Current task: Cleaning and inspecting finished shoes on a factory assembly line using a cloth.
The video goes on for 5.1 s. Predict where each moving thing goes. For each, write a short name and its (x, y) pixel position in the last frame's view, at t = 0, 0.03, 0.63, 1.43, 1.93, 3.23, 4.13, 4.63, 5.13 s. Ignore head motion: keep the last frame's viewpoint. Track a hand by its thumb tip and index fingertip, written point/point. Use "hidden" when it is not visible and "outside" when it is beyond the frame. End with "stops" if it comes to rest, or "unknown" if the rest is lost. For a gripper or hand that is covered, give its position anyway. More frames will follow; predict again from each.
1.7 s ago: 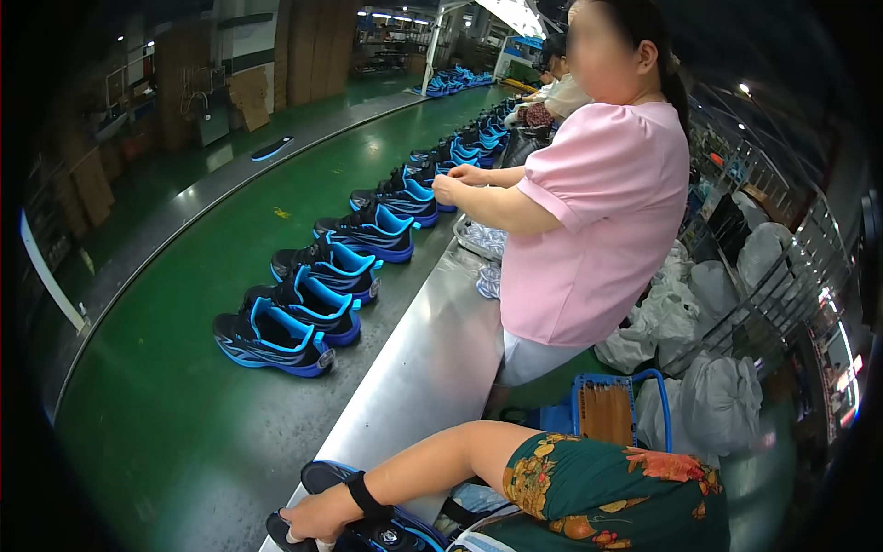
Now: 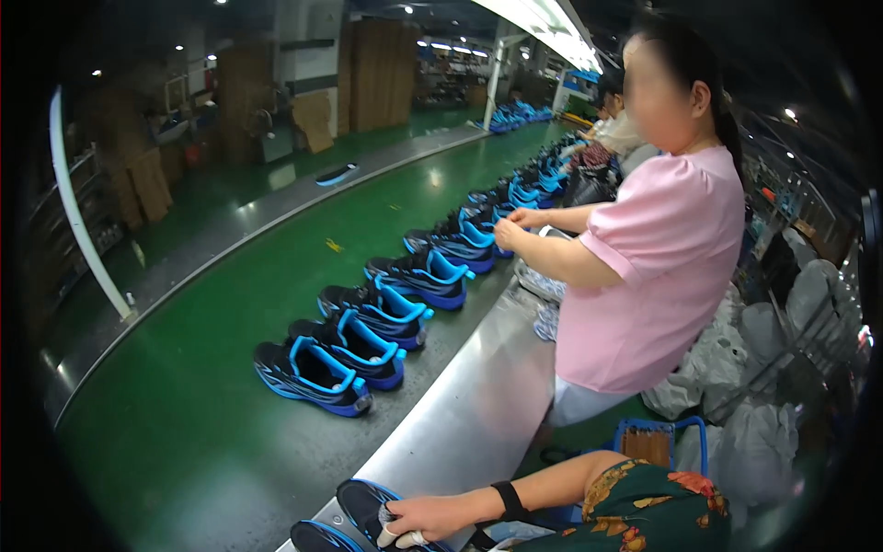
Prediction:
black and blue sneaker: (324, 540) (324, 540) outside outside outside outside outside outside (149, 483)
black and blue sneaker: (379, 513) (380, 516) (394, 551) outside outside outside outside outside (185, 473)
left hand: outside outside outside outside outside outside outside outside (178, 496)/(155, 469)
right hand: (405, 549)/(385, 546) (406, 549)/(386, 547) outside outside outside outside outside outside/(379, 529) (333, 459)/(310, 434)

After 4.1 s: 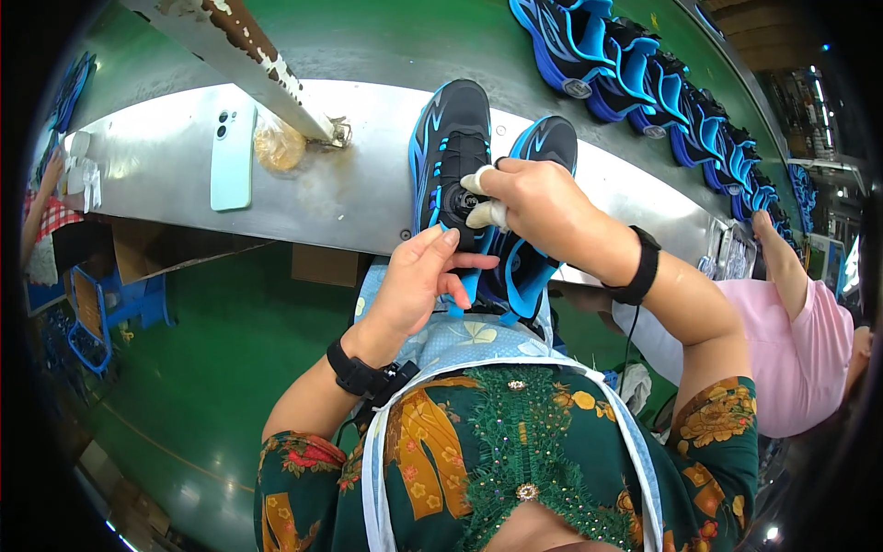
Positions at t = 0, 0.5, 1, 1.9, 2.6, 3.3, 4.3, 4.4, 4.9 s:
black and blue sneaker: (453, 179) (467, 170) outside outside stops
black and blue sneaker: (533, 228) (541, 205) outside outside stops
black and blue sneaker: (559, 44) (559, 44) (559, 44) (483, 137) (480, 150) (464, 152) (478, 145) (475, 149) (484, 200)
black and blue sneaker: (617, 72) (617, 72) (617, 72) (540, 205) (528, 223) (519, 236) (519, 236) (519, 236) (541, 224)
left hand: (451, 225)/(474, 234) (503, 283)/(509, 196) outside (424, 214)/(462, 195) (499, 245)/(503, 250) (425, 166)/(416, 151) (468, 185)/(476, 192) (464, 174)/(475, 185) (473, 226)/(482, 209)
right hand: (485, 214)/(482, 191) (554, 237)/(557, 191) (617, 119)/(629, 90) (521, 324)/(519, 300) (558, 243)/(535, 223) (493, 159)/(467, 96) (490, 174)/(481, 153) (481, 157)/(476, 141) (558, 259)/(548, 223)

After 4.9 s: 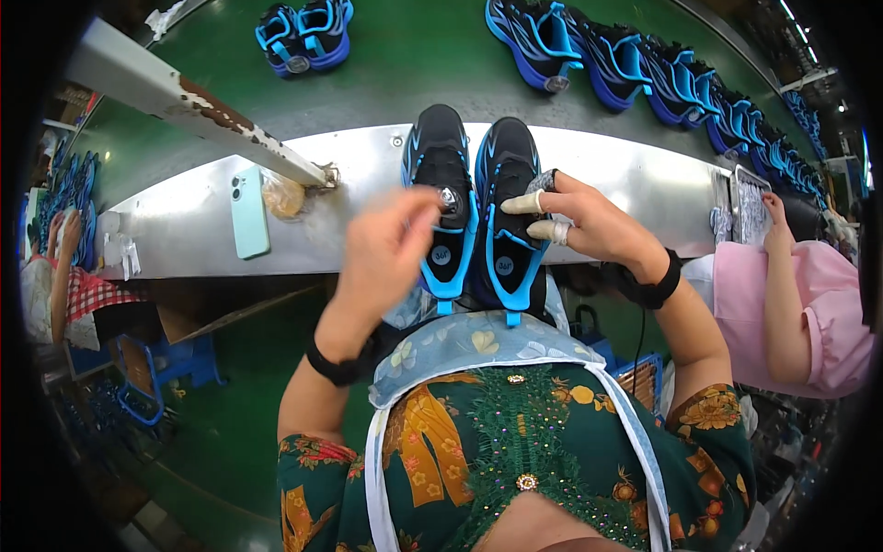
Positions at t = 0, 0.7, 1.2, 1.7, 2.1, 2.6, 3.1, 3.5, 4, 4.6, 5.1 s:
left hand: (435, 224)/(441, 208) (441, 224)/(457, 192) (441, 222)/(456, 193) (501, 240)/(518, 240) (504, 239)/(523, 247) (507, 242)/(524, 252) (504, 243)/(523, 252) (498, 232)/(523, 245) (510, 236)/(530, 247) (519, 242)/(533, 252) (444, 223)/(456, 235)
right hand: (531, 236)/(508, 205) (516, 246)/(514, 215) (516, 240)/(512, 211) (518, 220)/(519, 191) (515, 224)/(528, 199) (523, 232)/(523, 202) (528, 233)/(529, 203) (528, 237)/(523, 199) (543, 237)/(520, 205) (533, 235)/(541, 211) (465, 217)/(429, 191)

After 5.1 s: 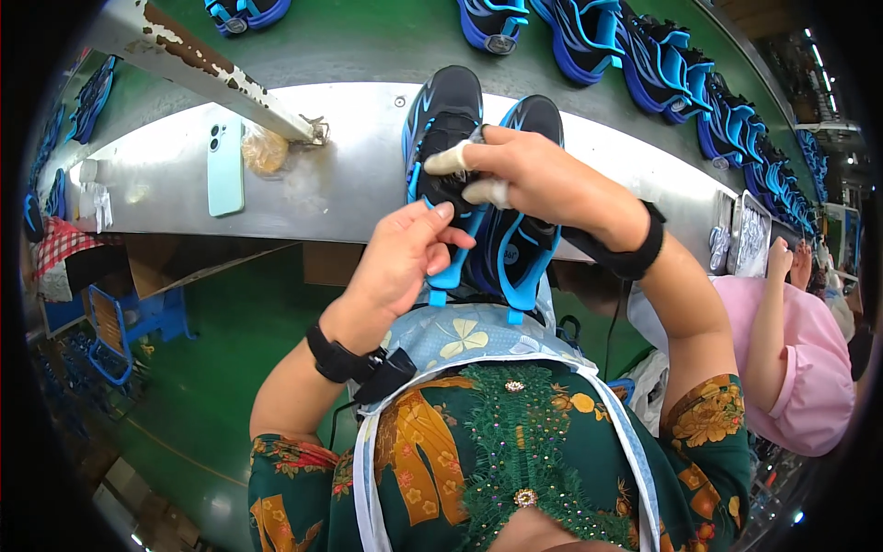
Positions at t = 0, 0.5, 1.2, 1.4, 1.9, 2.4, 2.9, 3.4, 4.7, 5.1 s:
black and blue sneaker: (444, 166) (423, 163) (421, 163) (422, 163) (424, 163) (421, 164) (430, 164) (442, 169) outside outside
black and blue sneaker: (524, 221) (524, 221) (524, 221) (524, 221) (524, 221) (524, 221) (524, 221) (524, 221) outside (330, 4)
black and blue sneaker: (493, 23) (493, 23) (493, 23) (493, 23) (493, 23) (493, 23) (493, 23) (493, 23) (493, 23) (412, 5)
black and blue sneaker: (582, 39) (582, 39) (582, 39) (582, 39) (582, 39) (582, 39) (582, 39) (582, 39) outside (518, 45)
left hand: (446, 201)/(457, 216) (446, 218)/(464, 220) (447, 220)/(465, 222) (444, 216)/(462, 219) (450, 217)/(469, 216) (442, 214)/(464, 218) (427, 210)/(462, 221) (430, 240)/(436, 226) outside (430, 49)/(421, 40)
right hand: (471, 198)/(435, 163) (446, 194)/(445, 163) (458, 191)/(462, 168) (461, 185)/(457, 158) (454, 194)/(454, 166) (449, 194)/(448, 160) (473, 204)/(451, 175) (573, 173)/(564, 152) (489, 51)/(473, 17) (531, 103)/(509, 70)

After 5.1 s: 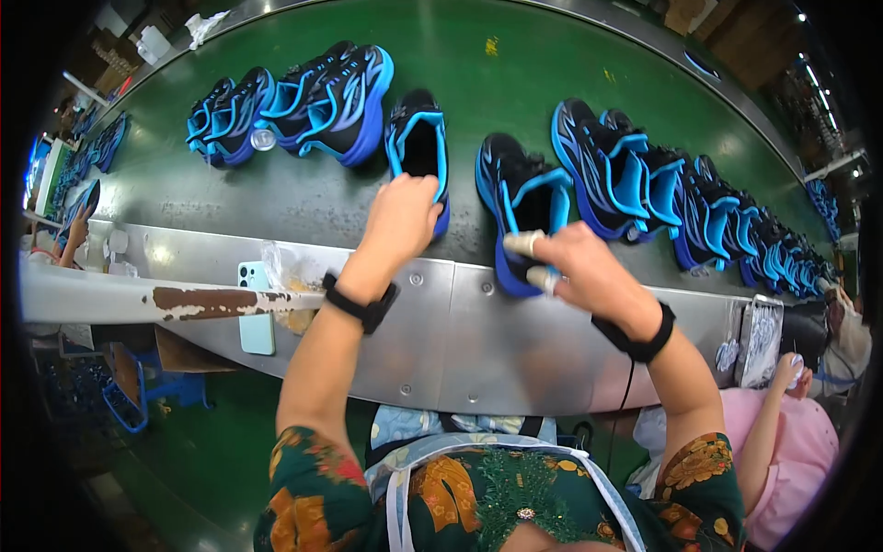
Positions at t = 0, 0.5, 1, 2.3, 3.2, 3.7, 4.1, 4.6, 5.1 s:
black and blue sneaker: (417, 155) (404, 301) (404, 301) (422, 317) (435, 297) (431, 345) (432, 332) (432, 340) (430, 342)
black and blue sneaker: (521, 207) (480, 347) (480, 362) (482, 385) (482, 385) (494, 374) stops
left hand: (434, 212)/(424, 203) (439, 421)/(450, 418) (466, 396)/(473, 401) (381, 334)/(384, 326) (421, 352)/(427, 355) (416, 342)/(429, 320) (443, 361)/(456, 344) (436, 358)/(455, 323) (427, 361)/(446, 333)
right hand: (531, 278)/(509, 247) (531, 412)/(500, 362) (508, 390)/(471, 366) (438, 331)/(409, 321) (433, 327)/(441, 309) (501, 411)/(487, 384) (501, 399)/(504, 371) (493, 408)/(511, 390) (494, 407)/(495, 379)

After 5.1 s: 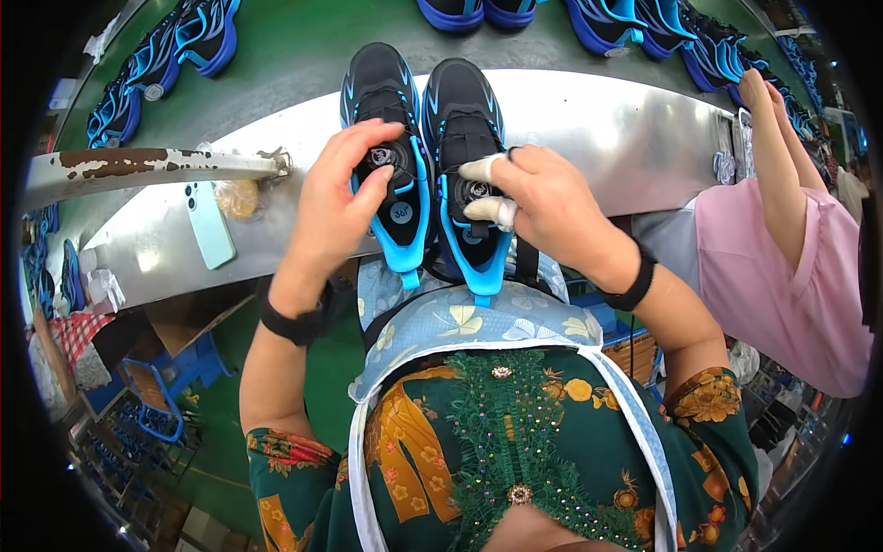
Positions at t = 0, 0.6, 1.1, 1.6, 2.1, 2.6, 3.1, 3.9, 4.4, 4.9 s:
left hand: (386, 174)/(398, 137) (476, 221)/(475, 230) (484, 218)/(496, 226) (486, 217)/(501, 224) (462, 203)/(495, 214) (462, 200)/(489, 212) (445, 218)/(457, 223) (398, 180)/(384, 133) (387, 226)/(415, 238) (403, 205)/(411, 212)
right hand: (479, 217)/(470, 180) (501, 174)/(484, 157) (489, 210)/(494, 180) (487, 197)/(497, 167) (485, 207)/(482, 172) (502, 205)/(470, 170) (523, 187)/(486, 147) (404, 112)/(391, 77) (384, 75)/(374, 39) (391, 93)/(389, 51)

